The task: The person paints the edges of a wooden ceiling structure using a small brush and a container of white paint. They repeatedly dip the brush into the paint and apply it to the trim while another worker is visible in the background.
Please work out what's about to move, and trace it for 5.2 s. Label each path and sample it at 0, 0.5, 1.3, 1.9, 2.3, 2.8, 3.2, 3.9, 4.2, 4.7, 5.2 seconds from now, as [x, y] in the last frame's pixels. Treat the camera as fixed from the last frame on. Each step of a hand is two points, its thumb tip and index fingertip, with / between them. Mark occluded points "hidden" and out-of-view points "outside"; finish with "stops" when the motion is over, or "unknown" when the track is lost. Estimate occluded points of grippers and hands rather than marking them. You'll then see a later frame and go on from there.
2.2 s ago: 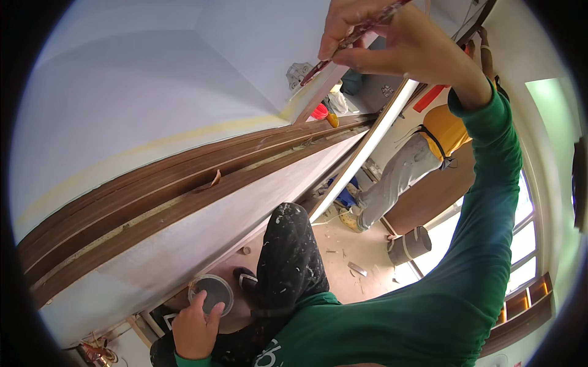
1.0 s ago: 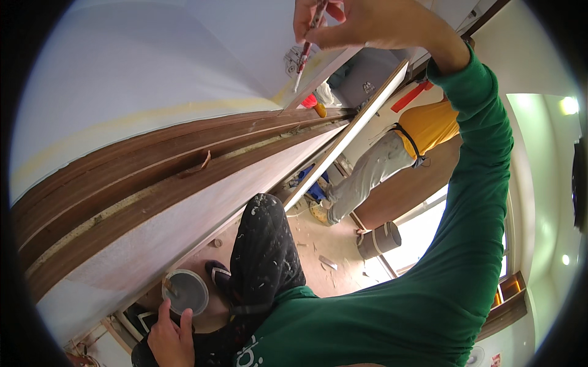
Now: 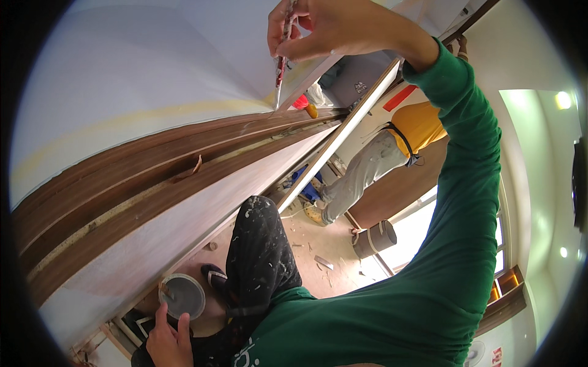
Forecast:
thin red-handled paintbrush: [286, 35] [309, 15] [303, 20] [303, 18] [278, 24] [298, 21] [309, 17] [304, 14] [296, 15] [298, 14] [312, 21]
right hand: [287, 55]/[285, 54] [313, 32]/[313, 33] [305, 42]/[305, 41] [309, 35]/[312, 36] [285, 44]/[284, 44] [305, 43]/[308, 43] [312, 15]/[319, 20] [295, 16]/[305, 18] [288, 26]/[300, 25] [290, 24]/[304, 24] [306, 11]/[320, 13]

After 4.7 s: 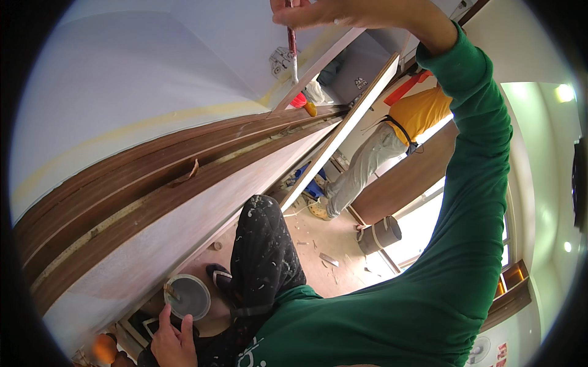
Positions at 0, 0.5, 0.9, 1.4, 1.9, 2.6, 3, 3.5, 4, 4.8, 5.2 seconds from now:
thin red-handled paintbrush: [289, 13] [304, 19] [263, 23] [252, 36] [280, 16] [295, 12] [249, 154] [232, 253] [214, 273] [200, 289] [196, 284]
right hand: [282, 24]/[296, 22] [297, 10]/[312, 10] [262, 36]/[272, 36] [252, 53]/[261, 47] [282, 27]/[292, 24] outside/[307, 1] [423, 37]/[419, 30] [229, 275]/[222, 275] [196, 294]/[191, 294] [198, 296]/[195, 294] [198, 290]/[193, 289]

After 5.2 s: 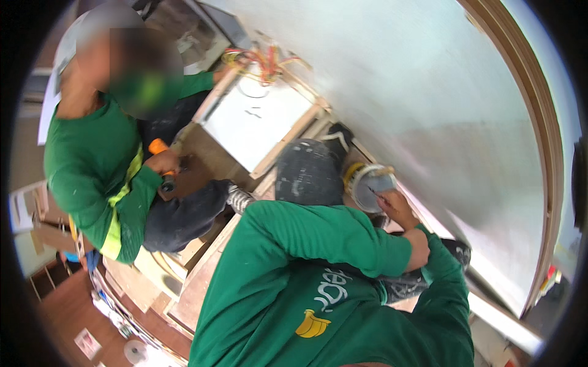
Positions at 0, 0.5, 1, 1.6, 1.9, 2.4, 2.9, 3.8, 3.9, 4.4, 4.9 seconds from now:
thin red-handled paintbrush: [383, 199] [410, 223] [413, 226] [419, 229] [417, 228] [438, 249] [460, 297] hidden hidden hidden hidden
left hand: [405, 263]/[406, 260] [387, 270]/[385, 266] [387, 266]/[389, 258] [393, 267]/[390, 264] [390, 261]/[386, 259] [372, 263]/[376, 250] [374, 261]/[377, 240] [435, 261]/[435, 250] [440, 258]/[441, 248] [448, 250]/[450, 242] [449, 248]/[450, 241]
right hand: [378, 202]/[377, 196] [405, 226]/[401, 216] [410, 231]/[408, 220] [413, 228]/[411, 221] [413, 225]/[410, 223] [438, 245]/[433, 236] [461, 322]/[460, 305] unknown

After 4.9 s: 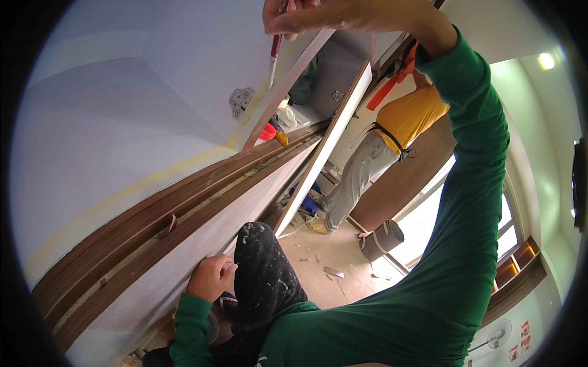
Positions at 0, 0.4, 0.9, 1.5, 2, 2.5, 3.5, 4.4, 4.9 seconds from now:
thin red-handled paintbrush: [281, 17] [276, 23] [262, 31] [237, 42] [227, 49] [254, 42] [225, 40] [280, 22] [301, 8]
right hand: [278, 30]/[281, 31] [267, 20]/[272, 23] [254, 30]/[261, 30] [234, 50]/[244, 50] [228, 56]/[239, 54] [245, 29]/[257, 25] [220, 46]/[238, 46] outside outside

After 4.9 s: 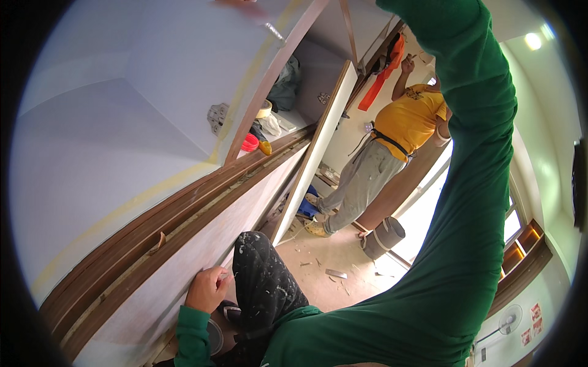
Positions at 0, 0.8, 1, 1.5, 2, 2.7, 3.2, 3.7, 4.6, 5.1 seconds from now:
thin red-handled paintbrush: [260, 19] [187, 10] [230, 6] [153, 68] [137, 101] [245, 289] [200, 335] [203, 334] [210, 292] [208, 284]
left hand: [231, 278]/[225, 273] [231, 277]/[225, 273] [230, 277]/[225, 274] [230, 277]/[224, 273] [230, 279]/[224, 276] [200, 291]/[189, 287] [178, 293]/[171, 293] [179, 292]/[172, 291] [179, 289]/[171, 288] [177, 292]/[168, 297]
right hand: outside [220, 14]/outside [220, 19]/[230, 2] [204, 70]/[211, 59] [160, 124]/[165, 113] [244, 307]/[237, 311] [203, 338]/[201, 339] [206, 336]/[202, 340] [212, 300]/[209, 300] [207, 295]/[208, 298]

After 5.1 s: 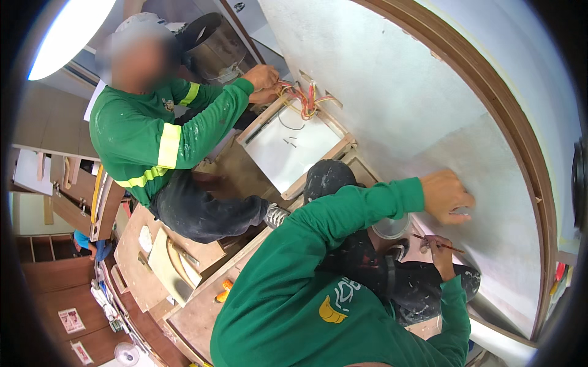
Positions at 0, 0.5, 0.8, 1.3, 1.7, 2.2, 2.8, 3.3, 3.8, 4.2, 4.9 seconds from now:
thin red-handled paintbrush: [437, 243] [442, 273] [460, 327] hidden hidden hidden hidden hidden hidden hidden hidden
left hand: [464, 219]/[457, 208] [460, 230]/[458, 222] [467, 260]/[476, 259] [471, 254]/[482, 256] stops
right hand: [428, 241]/[424, 240] [444, 271]/[436, 267] [461, 331]/[461, 325] unknown

